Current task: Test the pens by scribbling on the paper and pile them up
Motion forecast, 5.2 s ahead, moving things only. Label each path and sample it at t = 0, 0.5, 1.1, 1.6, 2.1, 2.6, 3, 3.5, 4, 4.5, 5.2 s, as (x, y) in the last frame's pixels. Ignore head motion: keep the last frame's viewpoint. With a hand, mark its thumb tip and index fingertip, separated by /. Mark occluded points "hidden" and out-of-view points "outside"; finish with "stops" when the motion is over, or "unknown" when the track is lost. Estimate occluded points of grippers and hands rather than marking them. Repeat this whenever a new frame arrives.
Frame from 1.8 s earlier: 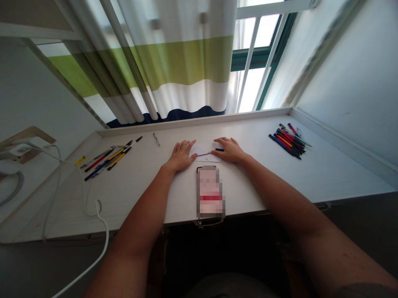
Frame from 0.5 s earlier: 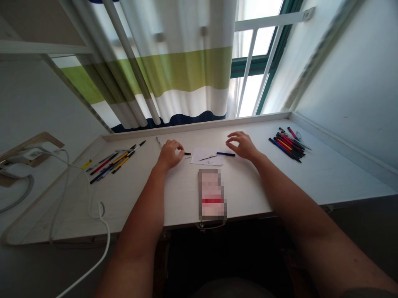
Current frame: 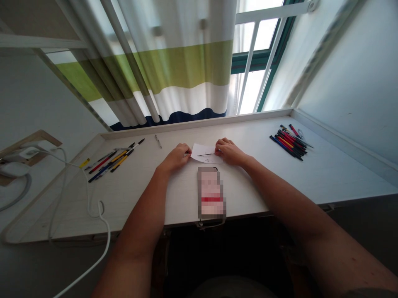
black pen grip section: (188, 153) (190, 151) (191, 151) (192, 152) (186, 147) (188, 149) (189, 148) (192, 150) (191, 150) (195, 150) (206, 150)
left hand: (190, 155)/(191, 156) (193, 151)/(198, 150) (194, 152)/(199, 152) (196, 153)/(200, 152) (190, 148)/(194, 141) (189, 150)/(192, 149) (190, 150)/(193, 149) (192, 152)/(195, 150) (191, 152)/(194, 150) (197, 152)/(201, 151) (208, 152)/(210, 151)
right hand: (215, 152)/(214, 155) (216, 148)/(211, 151) (216, 147)/(211, 151) (213, 148)/(209, 152) (211, 149)/(208, 152) (212, 149)/(209, 151) (213, 148)/(210, 151) (213, 148)/(210, 151) (213, 148)/(209, 151) (210, 149)/(207, 152) (219, 152)/(219, 151)

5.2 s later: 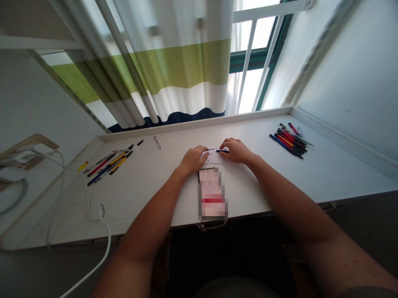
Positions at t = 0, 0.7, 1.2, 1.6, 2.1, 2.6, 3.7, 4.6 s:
blue pen: (223, 151) (215, 146) (213, 144) (212, 145) (212, 144) (214, 142) (210, 147) (208, 148)
black pen grip section: (206, 151) (198, 146) (196, 145) (196, 146) (196, 147) (194, 143) hidden hidden
thin ink refill: (211, 149) (205, 142) (203, 140) (204, 140) (204, 142) (202, 141) hidden hidden
left hand: (208, 152)/(209, 151) (206, 144)/(208, 145) (205, 142)/(206, 140) (207, 142)/(208, 141) (208, 143)/(209, 142) (198, 143)/(199, 140) (201, 148)/(207, 144) (200, 150)/(206, 142)
right hand: (219, 152)/(219, 151) (213, 148)/(212, 148) (210, 148)/(207, 145) (209, 148)/(207, 145) (209, 148)/(207, 146) (211, 144)/(207, 142) (207, 149)/(202, 149) (209, 149)/(208, 149)

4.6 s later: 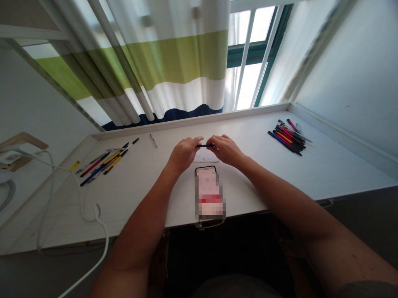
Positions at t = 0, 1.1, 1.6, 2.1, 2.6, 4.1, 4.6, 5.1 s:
blue pen: (206, 146) (202, 147) (202, 147) (202, 148) (205, 144) (226, 141) (222, 141) (222, 140)
left hand: (197, 148)/(203, 139) (199, 149)/(203, 144) (199, 150)/(203, 145) (200, 150)/(205, 146) (203, 148)/(207, 132) (198, 155)/(200, 149) stops
right hand: (206, 147)/(205, 147) (204, 147)/(206, 148) (204, 148)/(205, 150) (205, 150)/(206, 151) (210, 145)/(209, 149) (208, 138)/(213, 145) (209, 144)/(213, 148) (211, 143)/(215, 148)

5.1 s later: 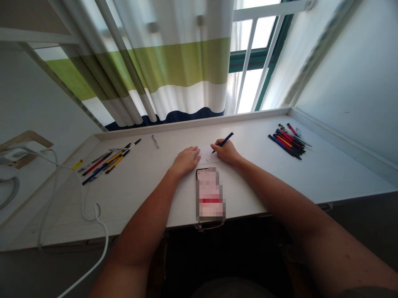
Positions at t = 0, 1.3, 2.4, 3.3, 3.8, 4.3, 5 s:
blue pen: (223, 142) (265, 151) (273, 151) stops
yellow pen: (114, 164) (114, 164) (114, 164) (137, 152) (199, 130) (202, 139) (205, 142)
black pen grip section: hidden hidden hidden (149, 134) (192, 122) (193, 135) (193, 135)
left hand: (200, 156)/(201, 151) (259, 145)/(260, 148) (151, 152)/(155, 150) (136, 161)/(134, 162) (199, 119)/(197, 126) (199, 129)/(200, 134) (197, 129)/(199, 134)
right hand: (212, 145)/(216, 150) (268, 154)/(267, 157) (164, 159)/(165, 161) (137, 150)/(138, 148) (198, 132)/(200, 136) (201, 141)/(207, 146) (204, 140)/(210, 148)

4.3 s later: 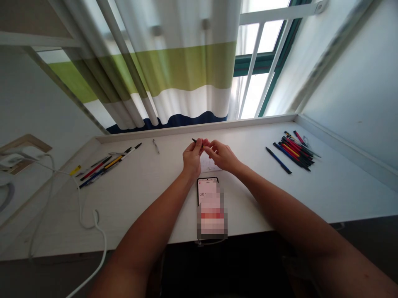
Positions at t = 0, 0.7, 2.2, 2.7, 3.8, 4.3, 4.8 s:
yellow pen: (203, 147) (207, 151) (222, 155) (224, 156) (228, 160) stops
black pen grip section: (195, 141) (194, 140) (190, 150) (190, 162) (190, 162) (190, 162) (194, 163)
left hand: (201, 137)/(201, 141) (198, 136)/(200, 141) (194, 150)/(188, 148) (194, 152)/(193, 152) (174, 153)/(178, 148) (174, 153)/(177, 149) (197, 161)/(196, 162)
right hand: (202, 148)/(208, 153) (206, 148)/(212, 156) (218, 154)/(216, 156) (219, 155)/(216, 155) (236, 143)/(233, 141) (236, 141)/(232, 139) (211, 162)/(210, 164)

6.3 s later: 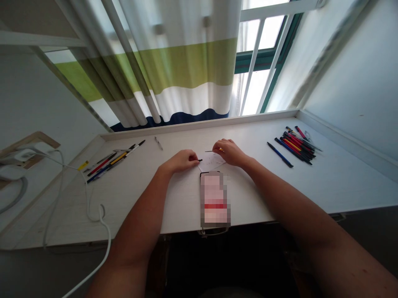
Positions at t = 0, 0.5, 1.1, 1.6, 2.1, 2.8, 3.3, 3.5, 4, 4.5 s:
yellow pen: (231, 150) (231, 150) (231, 150) (219, 149) (214, 152) (201, 151) (206, 146) (207, 146) (210, 150) (212, 144)
black pen grip section: (197, 161) (198, 158) (198, 146) (200, 150) (200, 151) (195, 147) stops
thin ink refill: (210, 151) (204, 157) (200, 139) (204, 145) (204, 147) (197, 142) (197, 142) (198, 143) (200, 142) (203, 145)
left hand: (199, 163)/(197, 164) (201, 161)/(201, 161) (200, 149)/(204, 142) (207, 153)/(207, 151) (207, 154)/(208, 153) (208, 146)/(206, 147) (207, 145)/(205, 147) (207, 147)/(205, 148) (209, 146)/(204, 149) (201, 147)/(201, 147)
right hand: (213, 150)/(213, 153) (210, 154)/(208, 159) (218, 144)/(217, 145) (220, 149)/(216, 150) (216, 152)/(214, 152) (205, 147)/(206, 146) (205, 145)/(205, 146) (208, 146)/(205, 145) (204, 149)/(202, 150) (213, 142)/(210, 143)

